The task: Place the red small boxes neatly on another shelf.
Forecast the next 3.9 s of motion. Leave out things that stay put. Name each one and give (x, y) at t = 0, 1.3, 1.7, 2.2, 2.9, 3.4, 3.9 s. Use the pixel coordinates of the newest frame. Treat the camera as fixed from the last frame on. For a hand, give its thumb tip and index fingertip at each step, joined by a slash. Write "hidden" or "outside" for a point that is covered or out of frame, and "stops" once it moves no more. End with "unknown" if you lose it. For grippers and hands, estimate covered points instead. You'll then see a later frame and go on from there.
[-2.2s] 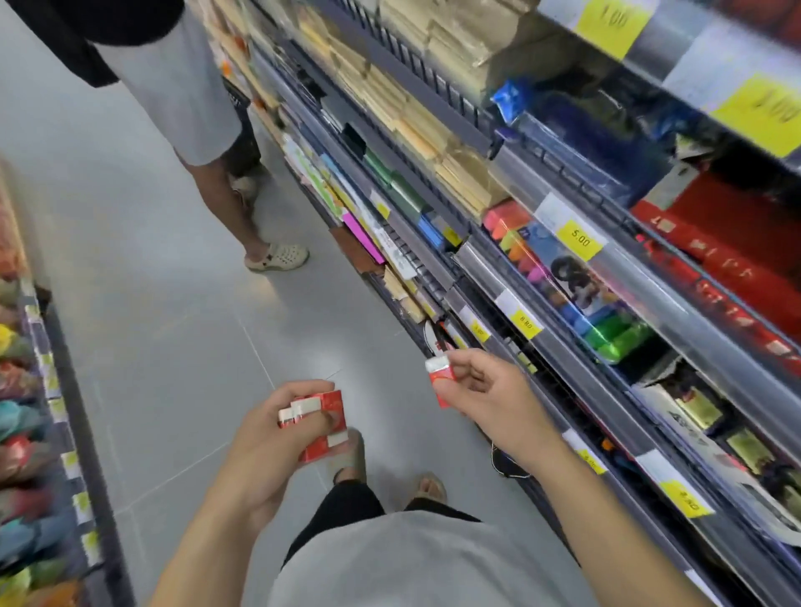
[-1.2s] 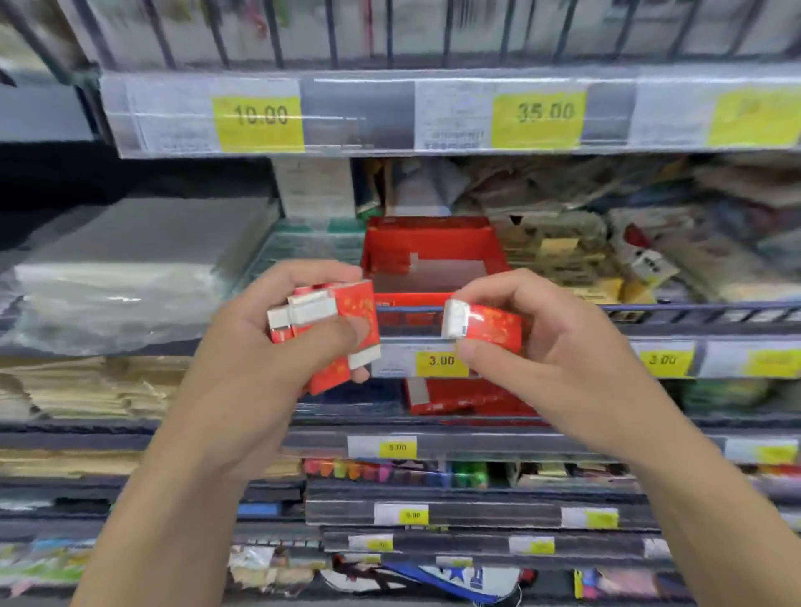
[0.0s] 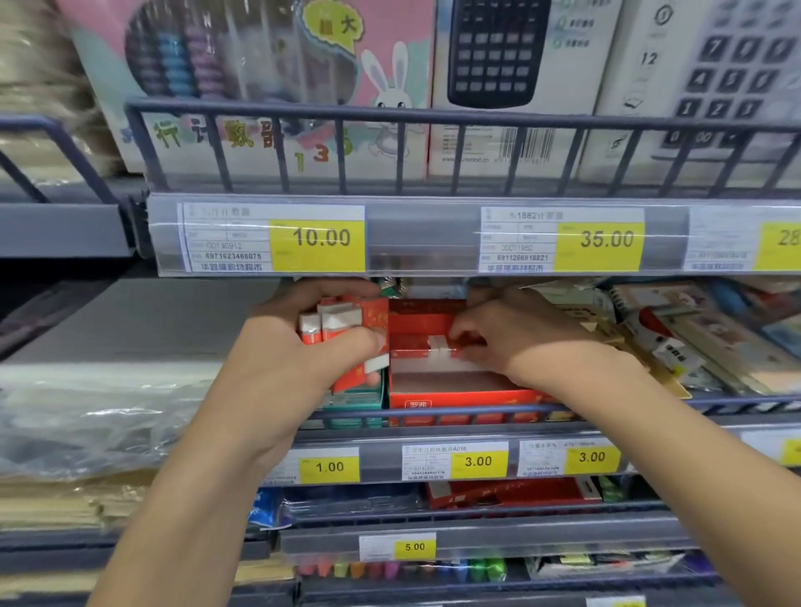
bunch of small red boxes: (350, 338) (380, 343) (351, 338) (322, 332) (346, 348) (365, 361) (361, 344)
small red box: hidden (412, 335) (431, 311) (423, 368) (410, 359) stops
small red box: hidden hidden hidden hidden hidden (410, 359) (436, 334)
left hand: (380, 338)/(381, 297) (417, 339)/(411, 299) (405, 328)/(392, 299) (374, 328)/(357, 289) (394, 353)/(383, 305) (412, 362)/(400, 355) (409, 340)/(386, 337)
right hand: (452, 349)/(443, 337) (430, 330)/(427, 311) (425, 334)/(436, 339) (429, 374)/(413, 350) (402, 341)/(395, 310) (417, 369)/(405, 324) (441, 356)/(437, 323)

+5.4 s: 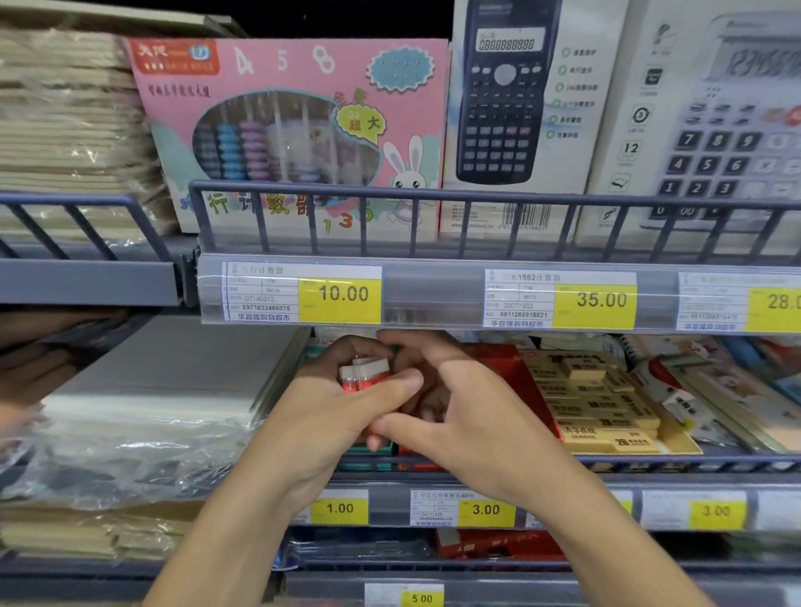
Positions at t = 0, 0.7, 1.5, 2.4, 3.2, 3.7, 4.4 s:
small red box: hidden (452, 385) (420, 428) (427, 420) stops
small red box: hidden hidden hidden (397, 389) (467, 379) (481, 418) (478, 420)
left hand: (428, 384)/(403, 363) (395, 385)/(389, 360) (398, 382)/(397, 359) (409, 379)/(401, 366) (387, 388)/(391, 371) (400, 361)/(395, 354) (399, 360)/(393, 356)
right hand: (375, 422)/(370, 345) (456, 387)/(460, 367) (428, 435)/(429, 416) (407, 382)/(407, 365) (454, 370)/(461, 367) (468, 415)/(463, 401) (476, 434)/(466, 409)

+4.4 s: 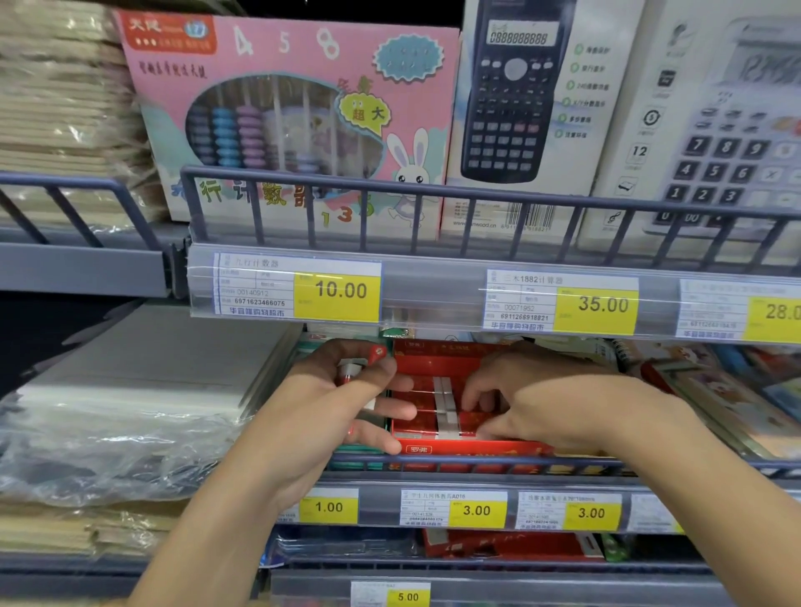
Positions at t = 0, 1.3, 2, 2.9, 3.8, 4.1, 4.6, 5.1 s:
small red box: hidden (421, 354) (414, 433) (418, 434) hidden hidden hidden hidden
small red box: hidden (349, 371) (347, 370) (371, 370) (489, 430) (476, 436) stops
left hand: (394, 359)/(388, 354) (392, 352)/(399, 356) (389, 357)/(390, 358) (377, 372)/(390, 344) (433, 446)/(425, 450) (436, 443)/(424, 451) (436, 440)/(425, 450) (413, 423)/(422, 386)
right hand: (469, 434)/(459, 409) (432, 337)/(416, 346) (418, 431)/(415, 423) (403, 368)/(404, 358) (481, 417)/(482, 418) (468, 430)/(469, 422) (460, 436)/(467, 430) (468, 399)/(466, 392)

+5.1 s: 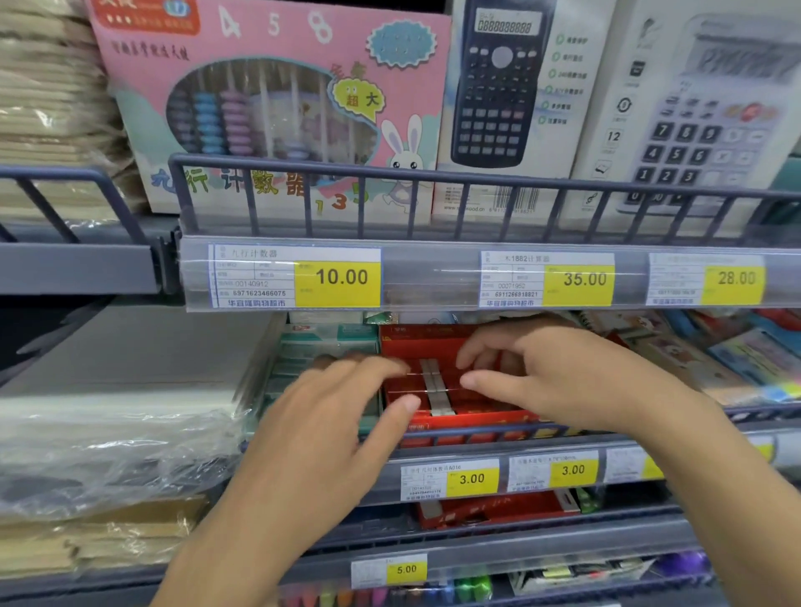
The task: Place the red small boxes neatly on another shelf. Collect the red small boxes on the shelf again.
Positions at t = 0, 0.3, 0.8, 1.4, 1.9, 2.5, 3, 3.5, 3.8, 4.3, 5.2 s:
left hand: (417, 401)/(418, 368) (396, 468)/(412, 443) outside outside outside outside outside outside outside outside outside
right hand: (461, 376)/(458, 370) (512, 482)/(502, 471) outside outside outside outside outside outside outside outside outside

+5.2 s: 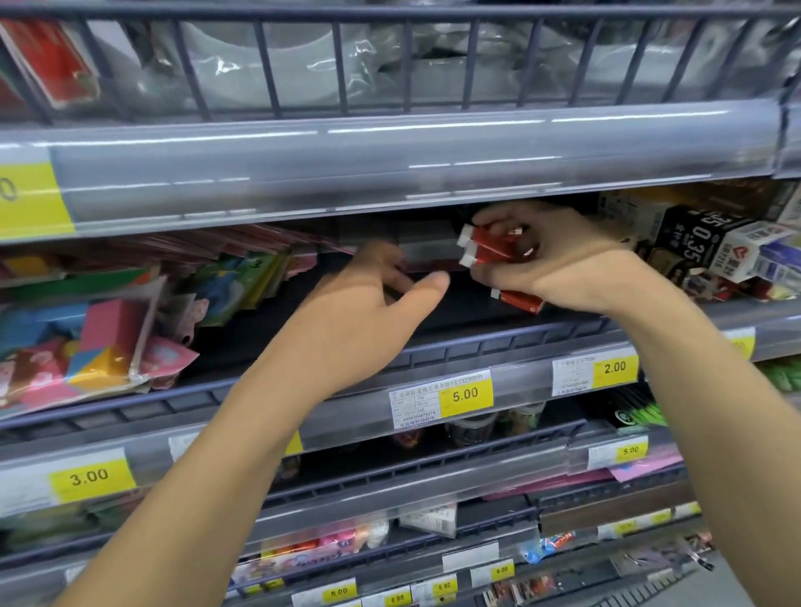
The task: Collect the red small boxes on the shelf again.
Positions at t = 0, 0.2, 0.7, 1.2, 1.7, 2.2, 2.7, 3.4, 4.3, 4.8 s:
bunch of small red boxes: (491, 247) (442, 249) (402, 261) (416, 278) (417, 265) (406, 271) (403, 278) (404, 262) (406, 288) (407, 294)
small red box: (519, 299) (519, 298) (517, 297) (513, 289) (448, 270) hidden hidden hidden hidden hidden
small red box: hidden hidden (509, 242) (509, 242) (510, 251) (511, 258) (512, 264) (427, 238) hidden hidden
left hand: (447, 272)/(415, 263) (478, 236)/(458, 241) (415, 257)/(423, 225) (435, 276)/(450, 251) (467, 228)/(464, 246) (432, 265)/(440, 237) (426, 279)/(440, 246) (467, 253)/(455, 238) (435, 269)/(425, 247) (441, 275)/(429, 251)
right hand: (471, 271)/(470, 226) (432, 291)/(432, 228) (487, 275)/(487, 234) (505, 308)/(504, 270) (436, 282)/(437, 238) (437, 281)/(439, 238) (508, 282)/(504, 239) (423, 290)/(423, 239) (491, 258)/(491, 201) (465, 267)/(480, 217)

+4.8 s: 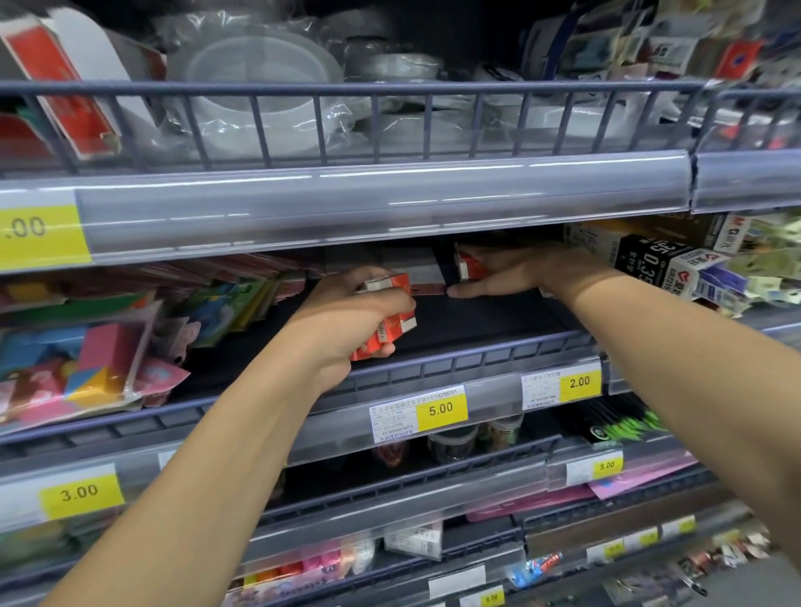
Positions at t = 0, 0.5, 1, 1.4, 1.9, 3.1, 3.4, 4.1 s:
bunch of small red boxes: (384, 315) (385, 316) (385, 313) (386, 312) (388, 310) (386, 302) stops
small red box: (471, 267) (471, 263) (470, 272) (479, 299) (464, 278) (390, 271) hidden hidden
small red box: hidden hidden hidden (496, 322) (497, 318) (492, 318) (457, 287) (400, 265)
left hand: (416, 298)/(406, 277) (417, 298)/(403, 275) (417, 295)/(404, 273) (417, 294)/(407, 271) (419, 292)/(408, 274) (412, 285)/(400, 275) (421, 282)/(408, 272) (420, 291)/(421, 266)
right hand: (442, 291)/(457, 245) (445, 287)/(459, 245) (450, 297)/(452, 252) (471, 320)/(452, 277) (470, 280)/(467, 263) (491, 333)/(483, 306) (457, 294)/(460, 282) (419, 281)/(410, 270)

